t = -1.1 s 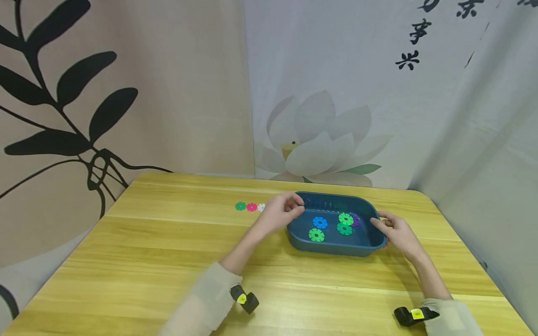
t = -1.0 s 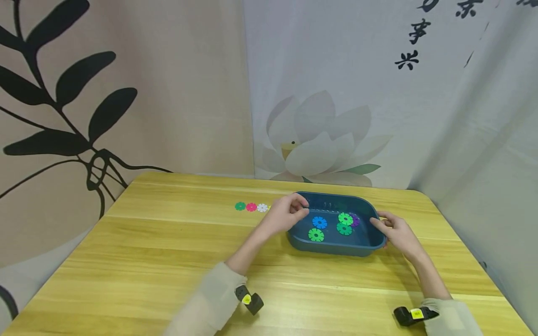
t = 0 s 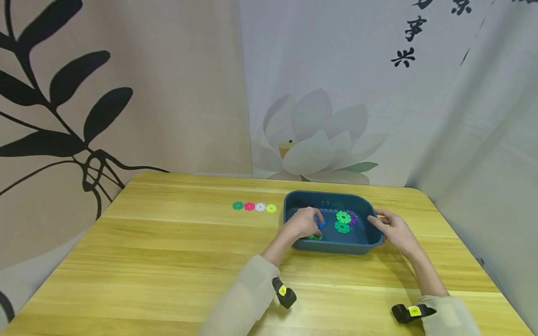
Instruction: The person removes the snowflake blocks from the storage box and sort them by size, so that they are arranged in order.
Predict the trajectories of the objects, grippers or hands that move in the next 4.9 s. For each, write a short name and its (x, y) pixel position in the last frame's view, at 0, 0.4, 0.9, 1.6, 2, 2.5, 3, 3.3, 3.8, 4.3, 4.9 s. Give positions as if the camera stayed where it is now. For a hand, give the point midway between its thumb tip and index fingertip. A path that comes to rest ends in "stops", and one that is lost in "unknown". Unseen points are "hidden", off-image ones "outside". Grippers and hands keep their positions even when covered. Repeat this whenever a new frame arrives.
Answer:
light green snowflake block: (314, 236) (319, 236) (323, 227) (318, 210) (302, 203) (277, 199) (257, 197) (247, 196) (229, 199) (224, 204) (226, 205)
left hand: (316, 229) (314, 232) (321, 224) (315, 206) (297, 200) (271, 195) (251, 195) (241, 194) (223, 195) (218, 201) (217, 203)

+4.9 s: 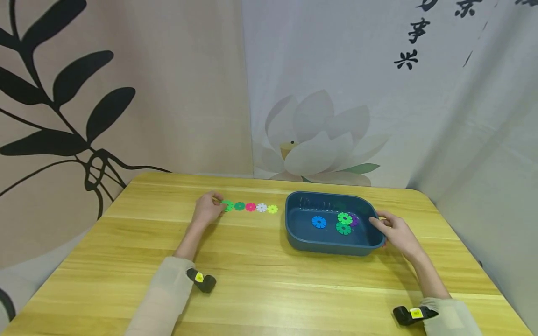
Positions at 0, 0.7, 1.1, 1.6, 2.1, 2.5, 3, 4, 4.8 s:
left hand: (219, 203) (225, 197) (241, 196) (267, 200) (292, 205) (309, 211) (319, 214) (318, 225) (319, 224)

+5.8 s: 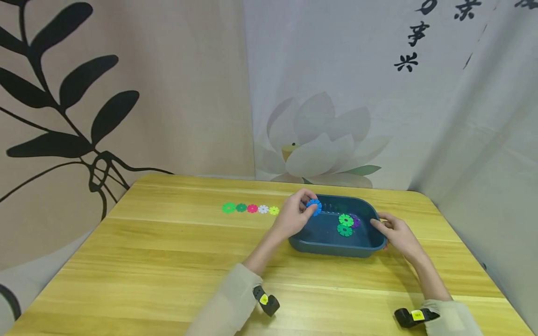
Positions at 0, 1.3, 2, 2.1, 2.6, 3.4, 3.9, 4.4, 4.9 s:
blue snowflake block: (314, 207) (246, 196) (216, 201) (213, 201) (213, 205) stops
left hand: (312, 203) (243, 192) (212, 198) (210, 199) (208, 201) (208, 203) (220, 196) (250, 197) (281, 199)

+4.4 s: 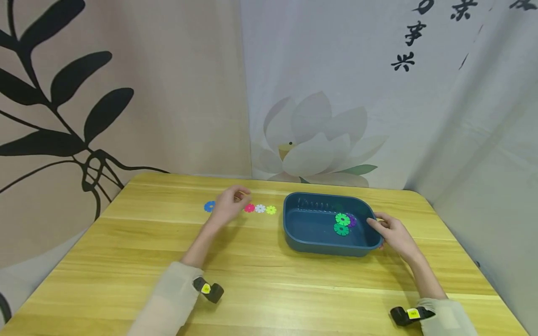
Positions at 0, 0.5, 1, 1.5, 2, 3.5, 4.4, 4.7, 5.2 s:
large dark green snowflake block: (341, 229) (341, 229) (341, 229) (341, 229) (341, 229) (335, 232) (330, 210) (320, 209) (301, 200)
left hand: (246, 196) (278, 199) (305, 210) (324, 217) (335, 222) (329, 231) (326, 209) (316, 205) (296, 197)

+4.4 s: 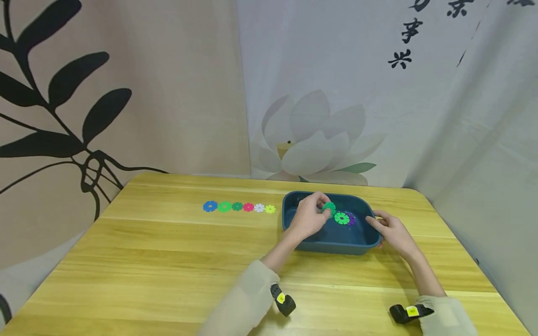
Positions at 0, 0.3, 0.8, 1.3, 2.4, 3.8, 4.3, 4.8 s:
large dark green snowflake block: (329, 209) (319, 207) (299, 199) (277, 195) (223, 196) (196, 203) stops
left hand: (324, 207) (315, 204) (294, 196) (272, 192) (218, 192) (190, 202) (189, 204) (190, 199)

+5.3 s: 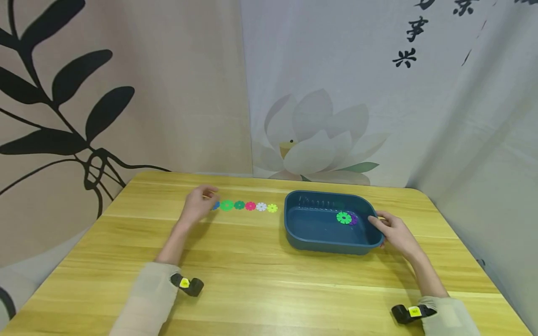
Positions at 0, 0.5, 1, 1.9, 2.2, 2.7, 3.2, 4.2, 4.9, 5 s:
light green snowflake block: (344, 217) (344, 217) (344, 217) (344, 217) (344, 217) (344, 217) (344, 219) (339, 227) (331, 212) (328, 210)
left hand: (214, 194) (242, 195) (272, 197) (312, 208) (324, 212) (339, 216) (342, 223) (333, 224) (327, 208) (323, 207)

